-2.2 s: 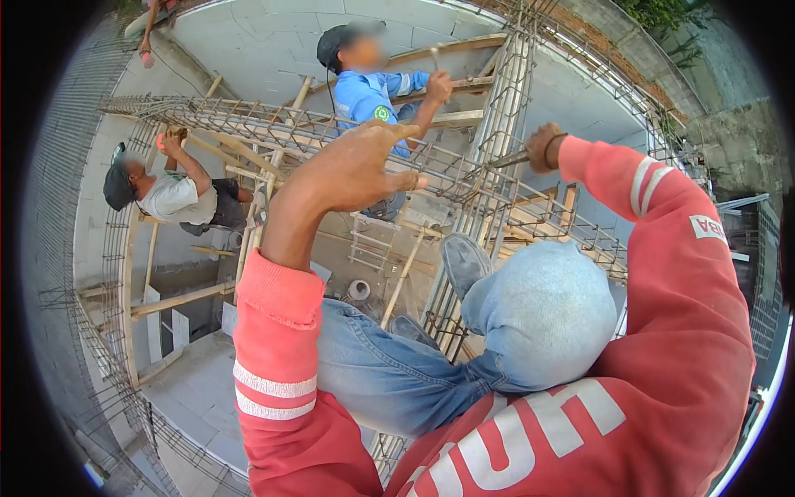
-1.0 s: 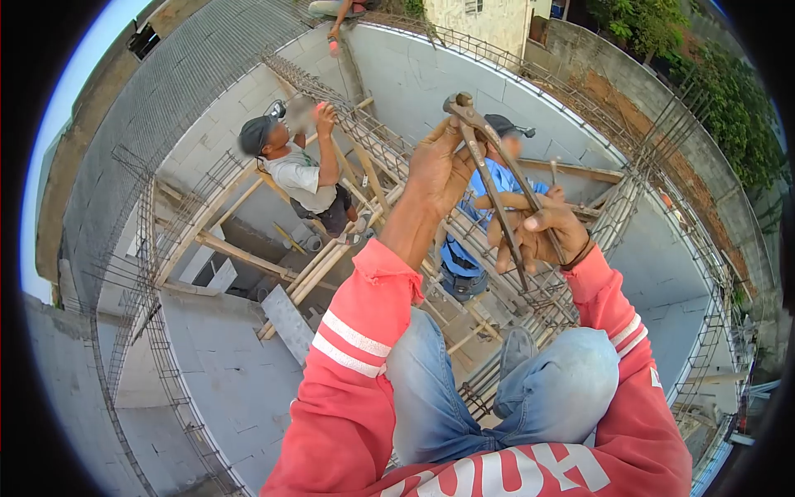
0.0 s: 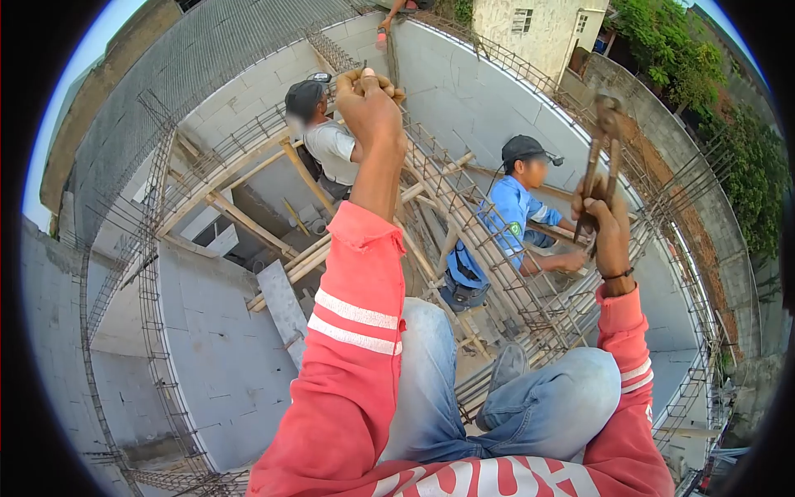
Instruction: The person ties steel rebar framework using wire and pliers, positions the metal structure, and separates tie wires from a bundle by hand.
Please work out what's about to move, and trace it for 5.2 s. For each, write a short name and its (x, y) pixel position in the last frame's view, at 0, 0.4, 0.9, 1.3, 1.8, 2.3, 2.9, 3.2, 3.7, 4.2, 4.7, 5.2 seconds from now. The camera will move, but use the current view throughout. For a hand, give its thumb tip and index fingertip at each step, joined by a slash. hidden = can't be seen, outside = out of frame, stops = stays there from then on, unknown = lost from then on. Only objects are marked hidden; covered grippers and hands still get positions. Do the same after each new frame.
long steel tying pliers: (601, 162) (666, 230) (625, 362) (600, 382) (601, 379) (602, 373) hidden hidden hidden hidden hidden hidden
thin piece of tie wire: (365, 72) (447, 88) (537, 156) (589, 188) (633, 255) (601, 281) (605, 236) (581, 215) (488, 167) (462, 171) (450, 175) (503, 130)
left hand: (368, 72)/(372, 72) (448, 87)/(450, 90) (539, 151)/(545, 156) (592, 186)/(593, 187) (640, 234)/(646, 231) (605, 261)/(607, 259) (595, 228)/(592, 218) (563, 190)/(565, 183) (434, 181)/(431, 154) (403, 118)/(438, 128) (382, 89)/(395, 109) (424, 67)/(456, 92)
right hand: (591, 197)/(580, 187) (660, 221)/(645, 228) (626, 355)/(627, 361) (598, 375)/(602, 381) (634, 269)/(617, 264) (605, 292)/(592, 295) (621, 250)/(606, 258) (596, 228)/(577, 240) (536, 161)/(519, 180) (484, 184)/(474, 203) (493, 176)/(487, 177) (531, 144)/(525, 154)

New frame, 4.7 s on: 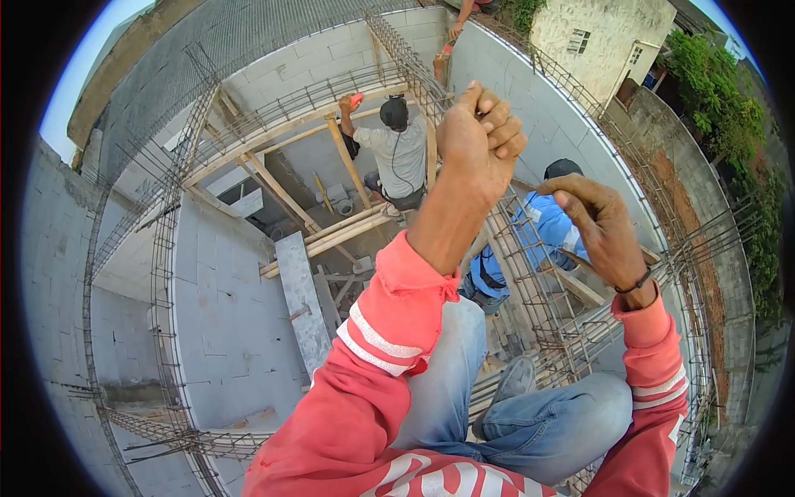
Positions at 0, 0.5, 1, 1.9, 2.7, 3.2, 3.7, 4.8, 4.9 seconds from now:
thin piece of tie wire: (522, 181) (580, 151) (590, 160) (581, 147) (553, 137) (491, 125) hidden (601, 236) (627, 249)
left hand: (469, 84)/(483, 106) (518, 73)/(547, 105) (530, 78)/(556, 119) (538, 84)/(566, 101) (504, 77)/(531, 87) (469, 123)/(482, 133) (385, 338)/(381, 339) (597, 243)/(597, 237) (625, 253)/(623, 251)
right hand: (561, 191)/(554, 191) (602, 170)/(592, 178) (613, 177)/(606, 176) (611, 162)/(603, 165) (583, 152)/(585, 151) (565, 107)/(537, 94) (556, 194)/(557, 203) (614, 241)/(603, 239) (634, 251)/(624, 248)

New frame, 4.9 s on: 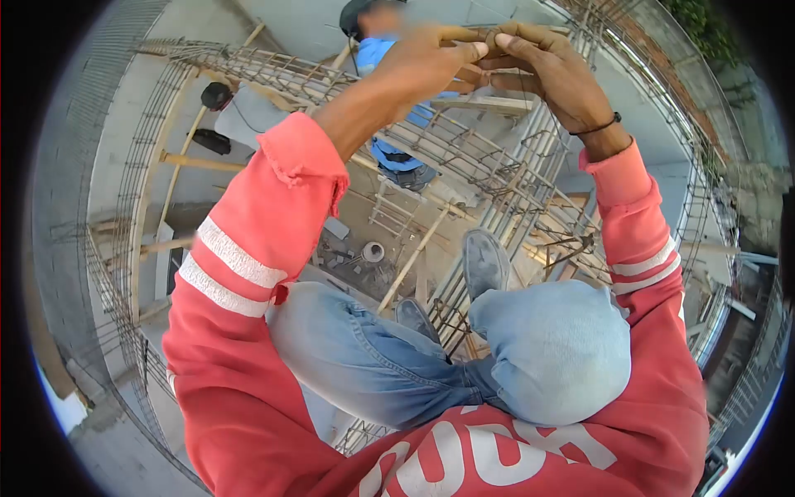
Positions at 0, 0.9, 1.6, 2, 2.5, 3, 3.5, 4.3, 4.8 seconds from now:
thin piece of tie wire: (489, 45) (553, 178) (535, 219) (535, 199) (522, 213) stops
left hand: (488, 53)/(489, 50) (544, 168)/(533, 167) (510, 218)/(500, 185) (522, 195)/(516, 189) (513, 199)/(515, 204) (505, 204)/(502, 212) (496, 196)/(497, 197) (503, 217)/(496, 221) (498, 210)/(494, 201)
right hand: (502, 41)/(483, 46) (569, 178)/(567, 181) (568, 238)/(558, 242) (553, 202)/(545, 207) (534, 220)/(531, 220) (534, 226)/(531, 226) (525, 226)/(524, 228) (530, 222)/(527, 221) (539, 235)/(538, 239)

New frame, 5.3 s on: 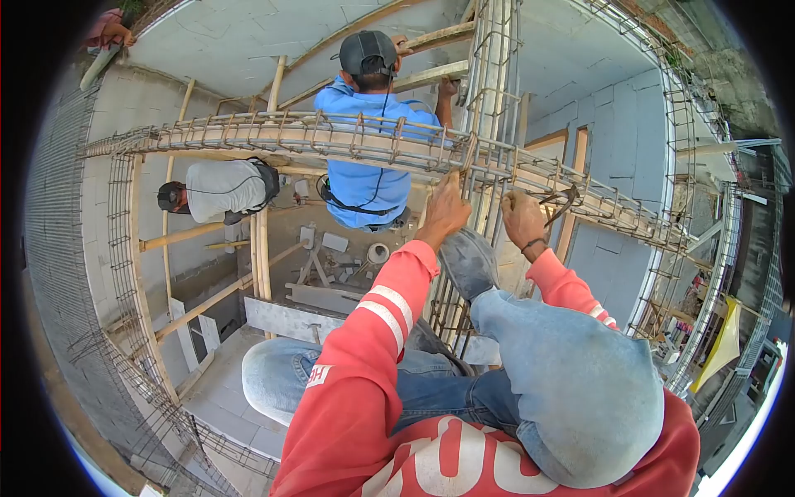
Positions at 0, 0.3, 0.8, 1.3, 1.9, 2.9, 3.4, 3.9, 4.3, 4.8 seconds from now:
long steel tying pliers: (559, 204) (559, 204) (559, 204) (559, 204) (559, 204) (559, 204) (559, 204) (559, 204) (562, 203) (595, 180)
thin piece of tie wire: (482, 186) (470, 177) (474, 171) (474, 173) (472, 172) (464, 157) (477, 152) (482, 171) (480, 167) (481, 164)
left hand: (459, 199)/(452, 171) (448, 179)/(449, 167) (454, 152)/(454, 146) (457, 158)/(454, 154) (463, 172)/(459, 164) (467, 167)/(467, 150) (474, 166)/(458, 149) (476, 165)/(469, 159) stops
right hand: (504, 199)/(506, 201) (483, 183)/(487, 181) (484, 184)/(488, 177) (487, 185)/(486, 186) (481, 179)/(478, 176) (470, 172)/(473, 171) (487, 155)/(489, 151) (489, 170)/(485, 179) (572, 195)/(582, 197) (627, 163)/(621, 160)

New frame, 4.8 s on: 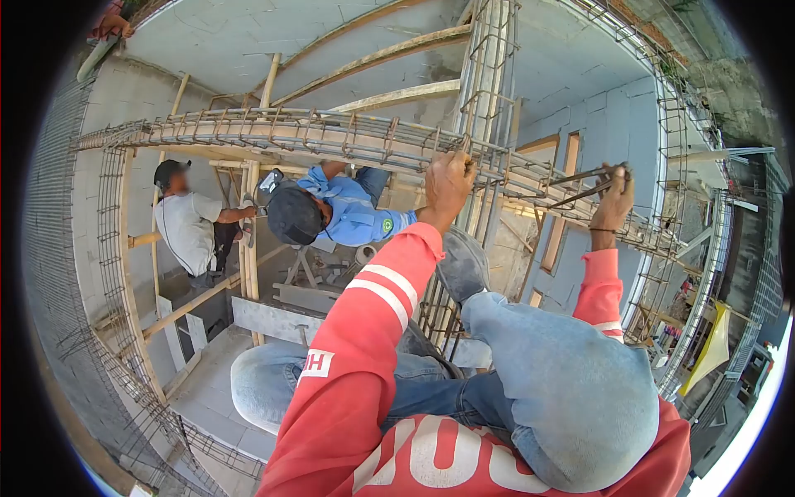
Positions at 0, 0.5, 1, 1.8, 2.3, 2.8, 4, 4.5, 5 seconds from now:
long steel tying pliers: (589, 184) (531, 251) (537, 195) (498, 172) (498, 159) (487, 146) (489, 155) (481, 174) (482, 138)
thin piece of tie wire: (475, 165) (470, 165) (463, 159) (458, 169) stops
left hand: (472, 168)/(466, 162) (470, 167)/(462, 163) (460, 171)/(458, 161) (470, 187)/(445, 171) (460, 186)/(448, 170) (459, 188)/(453, 174) stops
right hand: (620, 168)/(614, 165) (530, 242)/(516, 238) (538, 197)/(533, 183) (512, 172)/(503, 154) (523, 171)/(508, 149) (513, 136)/(505, 126) (536, 155)/(520, 136) (519, 191)/(518, 175) (526, 127)/(514, 116)

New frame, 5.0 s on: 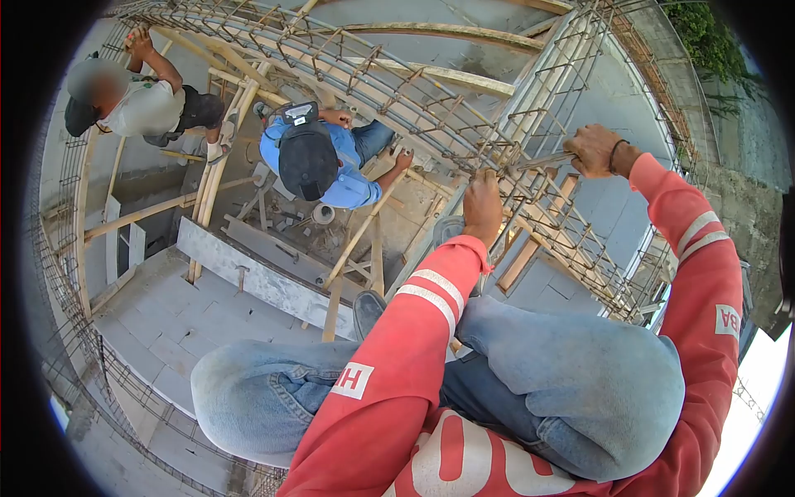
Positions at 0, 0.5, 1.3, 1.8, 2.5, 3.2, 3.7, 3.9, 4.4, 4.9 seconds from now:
long steel tying pliers: (550, 159) (548, 184) (549, 204) (553, 193) (552, 182) (556, 215) (554, 221) (552, 234) (602, 236) (607, 210)
thin piece of tie wire: (499, 171) (500, 173) (500, 174) (493, 175) (493, 177) (506, 181) (518, 171) (525, 171) (558, 153) (545, 145)
left hand: (491, 194)/(489, 177) (493, 195)/(490, 176) (496, 194)/(490, 175) (471, 177)/(467, 173) (474, 192)/(480, 187) (499, 194)/(503, 194) (514, 184)/(513, 182) (523, 183)/(531, 181) (558, 153)/(542, 160) (548, 134)/(541, 149)
right hand: (578, 165)/(571, 149) (576, 201)/(580, 181) (561, 227)/(562, 228) (566, 218)/(578, 216) (584, 187)/(593, 178) (562, 232)/(567, 241) (567, 227)/(537, 233) (567, 250)/(536, 250) (582, 243)/(583, 219) (601, 202)/(605, 203)

